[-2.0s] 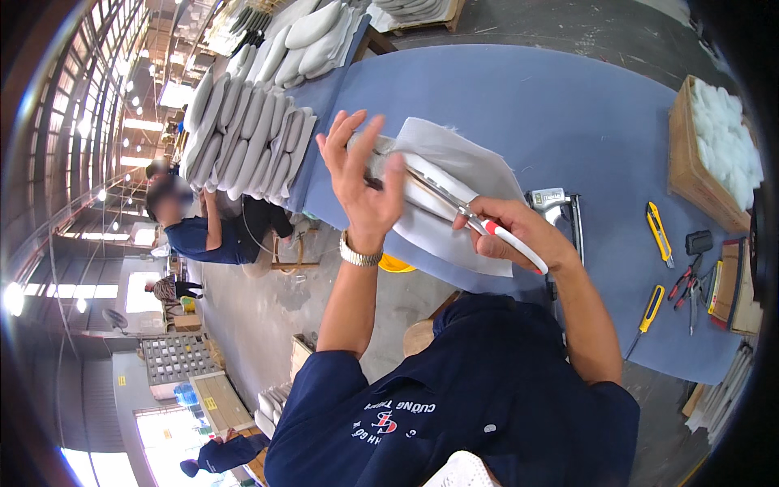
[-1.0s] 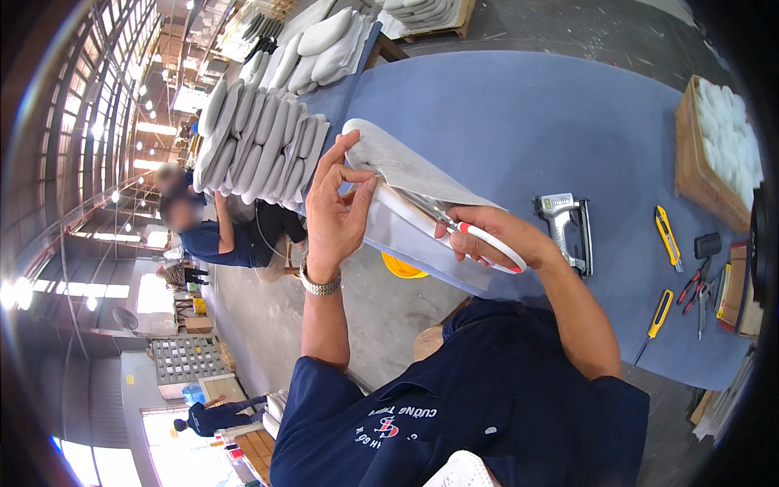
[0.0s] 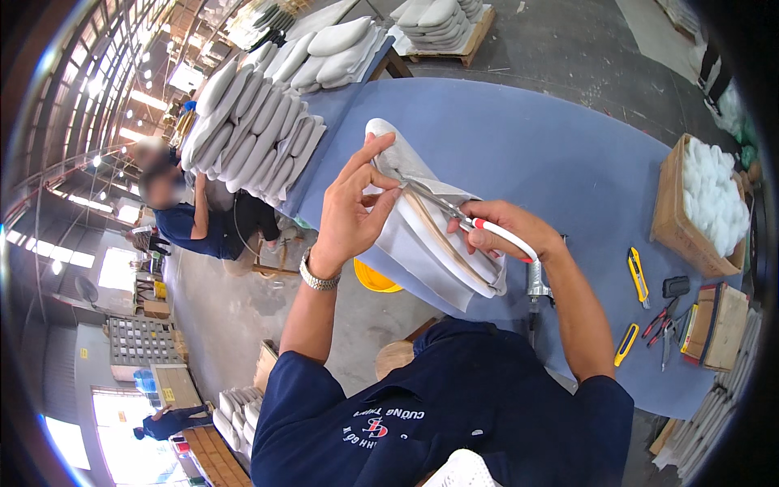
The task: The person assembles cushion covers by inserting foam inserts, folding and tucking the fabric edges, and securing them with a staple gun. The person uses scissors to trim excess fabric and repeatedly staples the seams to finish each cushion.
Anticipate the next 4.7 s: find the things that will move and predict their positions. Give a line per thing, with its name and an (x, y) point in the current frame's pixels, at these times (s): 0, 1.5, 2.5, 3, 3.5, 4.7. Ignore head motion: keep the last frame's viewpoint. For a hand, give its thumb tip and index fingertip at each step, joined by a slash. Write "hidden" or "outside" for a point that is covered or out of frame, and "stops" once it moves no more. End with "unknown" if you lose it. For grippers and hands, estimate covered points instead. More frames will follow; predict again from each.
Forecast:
gray fabric-covered seat cushion: (428, 217) (430, 210) (432, 209) (484, 215) (520, 215) (474, 242)
scissors with red and white handles: (465, 219) (446, 233) (545, 288) (614, 316) stops
left hand: (396, 190)/(395, 186) (396, 202)/(389, 200) (377, 171)/(390, 159) (488, 157)/(515, 139) (453, 217)/(451, 190) (432, 254)/(432, 217)
right hand: (464, 235)/(455, 235) (436, 247)/(433, 244) (529, 299)/(529, 274) (599, 280)/(618, 235) (554, 253)/(566, 221) (522, 240)/(529, 240)

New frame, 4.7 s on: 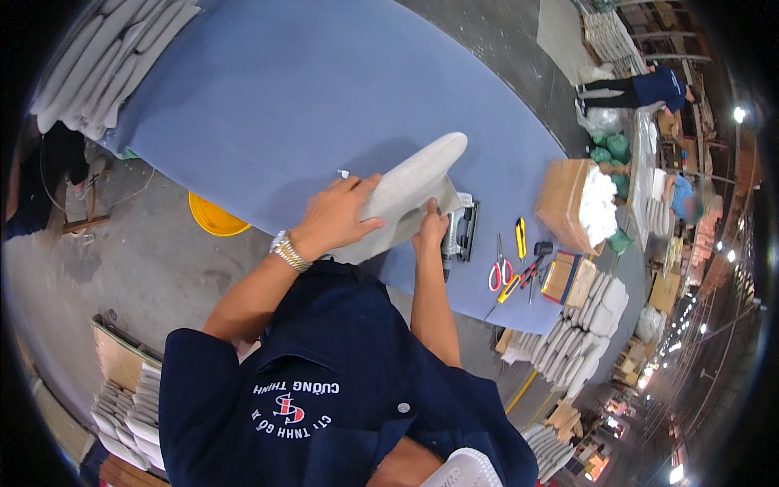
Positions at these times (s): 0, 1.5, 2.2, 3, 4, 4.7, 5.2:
gray fabric-covered seat cushion: (396, 198) (386, 193) (354, 189) (351, 169) (351, 206) (355, 265) (353, 243)
left hand: (377, 223)/(375, 174) (397, 198)/(392, 148) (274, 186)/(285, 144) (417, 186)/(403, 152) (391, 142)/(382, 140) (391, 274)/(443, 236) (397, 229)/(430, 205)
right hand: (433, 197)/(430, 194) (420, 186)/(399, 193) (387, 226)/(383, 230) (415, 190)/(430, 152) (438, 258)/(430, 256) (417, 258)/(425, 254) (429, 233)/(434, 227)

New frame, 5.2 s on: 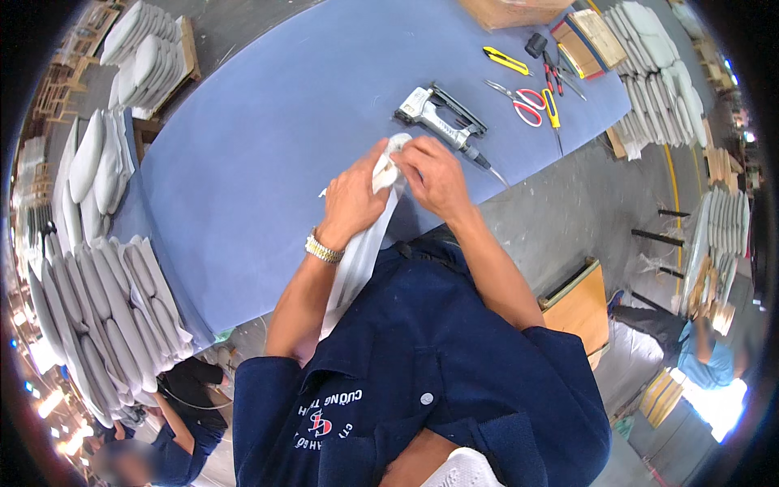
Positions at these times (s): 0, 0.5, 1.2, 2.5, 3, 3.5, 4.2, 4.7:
gray fabric-covered seat cushion: (363, 237) (378, 224) (376, 227) (343, 210) (367, 215) (377, 214) (374, 208) (374, 192)
silver pneumatic staple gun: (439, 117) (439, 117) (439, 117) (439, 117) (439, 117) (434, 113) (453, 171) (447, 158)
left hand: (383, 189)/(382, 143) (414, 189)/(421, 143) (421, 199)/(428, 169) (383, 135)/(387, 122) (401, 166)/(390, 131) (413, 171)/(401, 135) (411, 178)/(408, 137) (411, 183)/(410, 136)
right hand: (402, 164)/(397, 158) (440, 173)/(441, 173) (437, 165)/(430, 193) (386, 153)/(381, 177) (424, 154)/(426, 152) (439, 136)/(445, 113) (450, 202)/(446, 163) (448, 192)/(439, 152)

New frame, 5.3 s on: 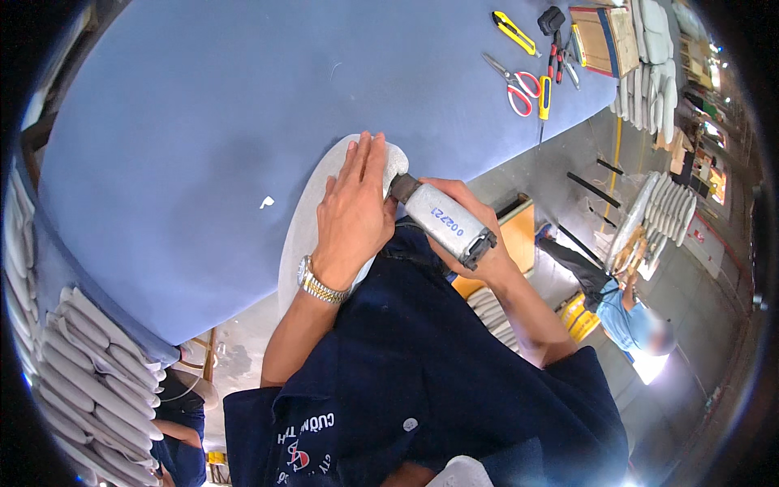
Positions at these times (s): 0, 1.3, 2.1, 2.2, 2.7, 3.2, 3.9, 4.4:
gray fabric-covered seat cushion: (335, 222) (334, 227) (341, 252) (343, 252) (363, 233) (442, 416) (296, 324) (335, 340)
scissors with red and white handles: (514, 83) (514, 83) (514, 83) (514, 83) (514, 83) (514, 83) (498, 73) (496, 118)
silver pneumatic staple gun: (443, 219) (437, 228) (477, 113) (482, 123) (494, 135) stops
left hand: (384, 198)/(376, 138) (377, 196)/(368, 144) (409, 192)/(376, 149) (409, 195)/(376, 153) (382, 227)/(346, 190) (414, 482)/(329, 486) (224, 477)/(172, 408) (297, 403)/(231, 419)
right hand: (427, 232)/(424, 184) (422, 247)/(416, 190) (446, 113)/(452, 78) (432, 116)/(432, 90) (365, 183)/(353, 143) (427, 430)/outside (507, 88)/(513, 70) (475, 158)/(459, 121)

